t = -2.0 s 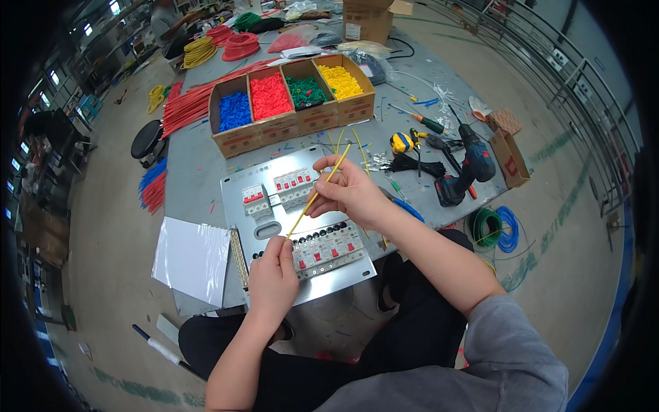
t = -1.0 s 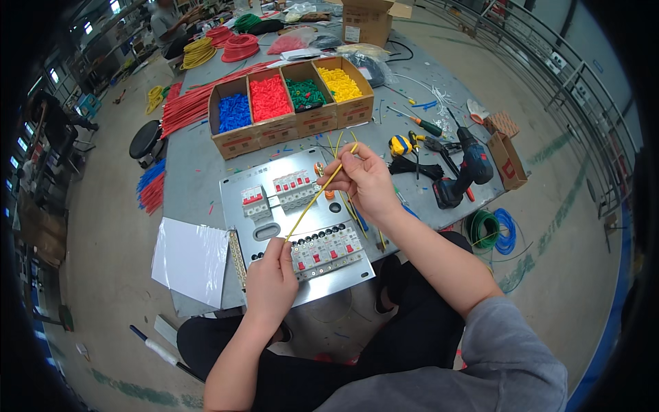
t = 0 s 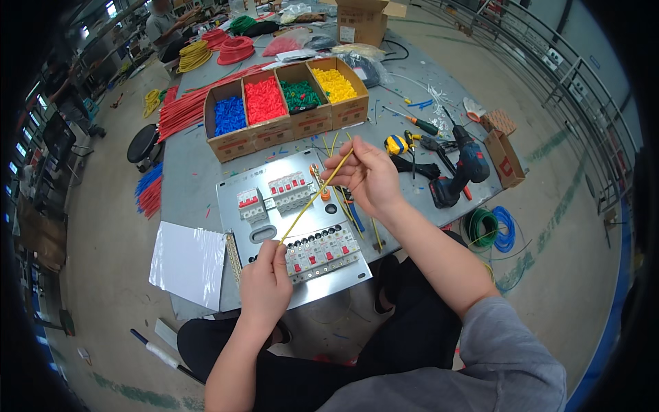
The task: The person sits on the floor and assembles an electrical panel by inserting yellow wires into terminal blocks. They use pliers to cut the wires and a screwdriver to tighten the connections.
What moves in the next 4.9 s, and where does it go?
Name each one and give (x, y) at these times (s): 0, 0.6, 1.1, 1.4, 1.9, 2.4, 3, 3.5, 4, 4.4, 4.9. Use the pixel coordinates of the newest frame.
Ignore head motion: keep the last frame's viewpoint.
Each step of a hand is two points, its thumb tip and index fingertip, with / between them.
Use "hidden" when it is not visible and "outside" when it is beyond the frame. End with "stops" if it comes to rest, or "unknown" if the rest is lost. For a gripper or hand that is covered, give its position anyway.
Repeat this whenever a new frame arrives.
left hand: (282, 248)/(282, 254) (286, 253)/(285, 263) (281, 250)/(282, 258) (283, 251)/(280, 255) (286, 253)/(284, 247) (287, 242)/(293, 255) (298, 244)/(300, 268) (293, 245)/(296, 268) (299, 249)/(300, 265) (301, 250)/(297, 260) (300, 251)/(296, 260)
right hand: (361, 135)/(342, 152) (341, 154)/(326, 169) (324, 167)/(314, 172) (301, 201)/(296, 204) (301, 207)/(300, 210) (314, 179)/(301, 193) (294, 222)/(291, 219) (306, 197)/(297, 204) (326, 173)/(310, 197) (330, 174)/(315, 188) (326, 177)/(322, 171)

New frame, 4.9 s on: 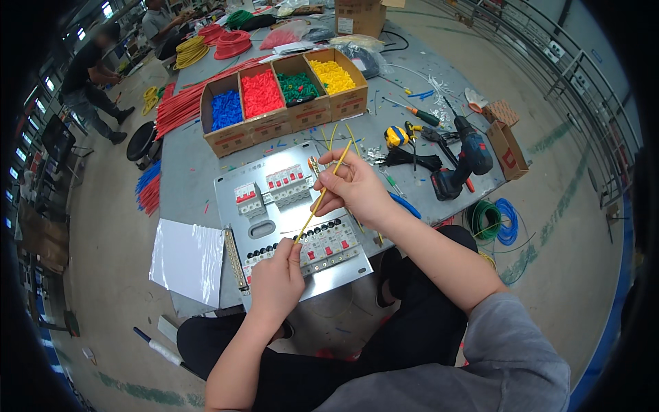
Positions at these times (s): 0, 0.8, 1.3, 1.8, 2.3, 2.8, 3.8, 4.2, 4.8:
yellow wire: (324, 190) (318, 184) (321, 184) (325, 188) (328, 186) (331, 189) (371, 199) stops
yellow wire: (331, 173) (331, 173) (331, 173) (331, 173) (331, 173) (331, 173) (331, 173) (340, 186) (244, 230)
right hand: (323, 171)/(320, 164) (310, 197)/(305, 186) (323, 180)/(317, 170) (341, 164)/(337, 155) (353, 138)/(342, 141) (350, 146)/(341, 145) (368, 176)/(377, 174) (346, 192)/(355, 189) (309, 216)/(313, 224)

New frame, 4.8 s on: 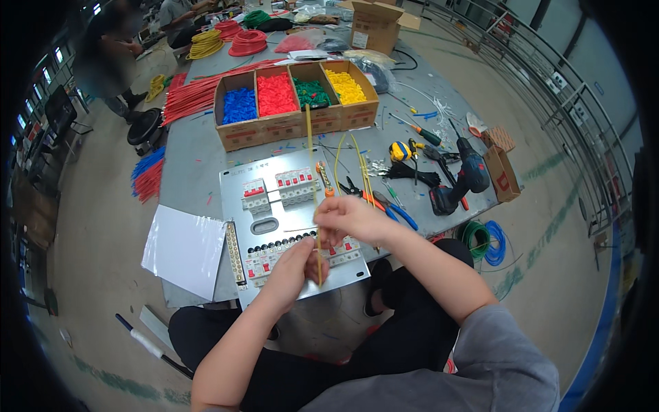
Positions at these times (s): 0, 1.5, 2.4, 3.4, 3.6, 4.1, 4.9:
yellow wire: (314, 196) (391, 172) (385, 168) (385, 170) (382, 172) (387, 171) (391, 174)
left hand: (307, 237)/(326, 250) (317, 249)/(315, 266) (308, 246)/(305, 256) (312, 245)/(305, 262) (313, 246)/(307, 262) (312, 248)/(303, 262) (316, 252)/(307, 267)
right hand: (317, 215)/(318, 224) (380, 135)/(364, 152) (375, 137)/(360, 143) (366, 146)/(362, 140) (356, 158)/(352, 152) (376, 141)/(363, 145) (381, 139)/(375, 126)

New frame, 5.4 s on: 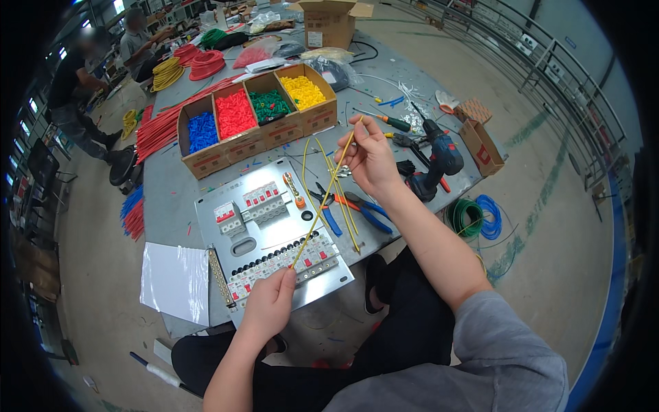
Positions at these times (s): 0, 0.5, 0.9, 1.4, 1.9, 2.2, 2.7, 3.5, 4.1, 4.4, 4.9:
yellow wire: (328, 191) (327, 194) (312, 190) (311, 185) (302, 178) (296, 182) (303, 174) (312, 172) (301, 172) (301, 175) (327, 174)
left hand: (293, 272)/(292, 286) (290, 273)/(289, 289) (283, 268)/(283, 284) (281, 262)/(280, 285) (274, 259)/(280, 282) (274, 260)/(281, 282) (270, 258)/(278, 283) (272, 256)/(276, 279) (278, 260)/(274, 276) (275, 259)/(272, 275) (293, 269)/(283, 277)
right hand: (362, 123)/(352, 122) (365, 118)/(353, 127) (323, 150)/(320, 143) (318, 158)/(316, 145) (290, 196)/(290, 183) (285, 204)/(284, 188) (286, 207)/(289, 191) (311, 169)/(308, 164) (281, 215)/(280, 199) (278, 221)/(280, 204) (321, 188)/(322, 188)

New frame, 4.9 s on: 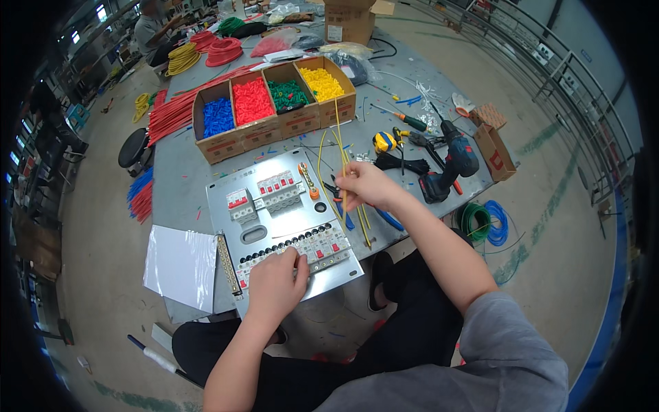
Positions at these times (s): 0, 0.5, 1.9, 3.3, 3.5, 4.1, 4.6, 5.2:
yellow wire: (343, 167) (350, 179) hidden hidden hidden hidden hidden hidden
yellow wire: (319, 176) (322, 183) (327, 175) (339, 171) (336, 172) (346, 173) (352, 176) (341, 166)
left hand: (305, 260)/(294, 267) (306, 261)/(295, 266) (305, 242)/(308, 266) (302, 241)/(300, 264) (301, 240)/(300, 263) (303, 233)/(301, 259) (305, 238)/(310, 241) (300, 231)/(303, 235)
right hand: (336, 181)/(338, 181) (331, 203)/(338, 201) (323, 181)/(317, 177) (363, 125)/(355, 117) (363, 127)/(357, 121) (384, 118)/(373, 118) (397, 114)/(384, 114) (328, 173)/(326, 162)

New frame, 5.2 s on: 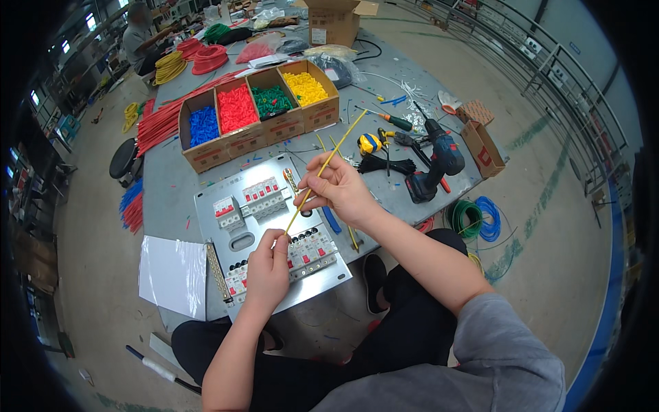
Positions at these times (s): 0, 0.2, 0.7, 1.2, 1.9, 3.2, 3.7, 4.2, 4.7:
yellow wire: (322, 170) (320, 170) (322, 172) (317, 173) (319, 171) (322, 173) (321, 173) (326, 165) (339, 190)
left hand: (284, 237)/(287, 241) (284, 239)/(287, 240) (287, 238)/(296, 251) (286, 239)/(290, 245) (286, 239)/(289, 246) (287, 241)/(284, 259) (281, 234)/(278, 262) (284, 235)/(284, 262) (316, 261)/(311, 273)
right hand: (310, 178)/(307, 167) (320, 162)/(308, 165) (323, 157)/(313, 165) (306, 180)/(301, 174) (315, 164)/(307, 178) (318, 164)/(307, 185) (298, 197)/(292, 200) (306, 185)/(292, 197) (336, 187)/(346, 191)

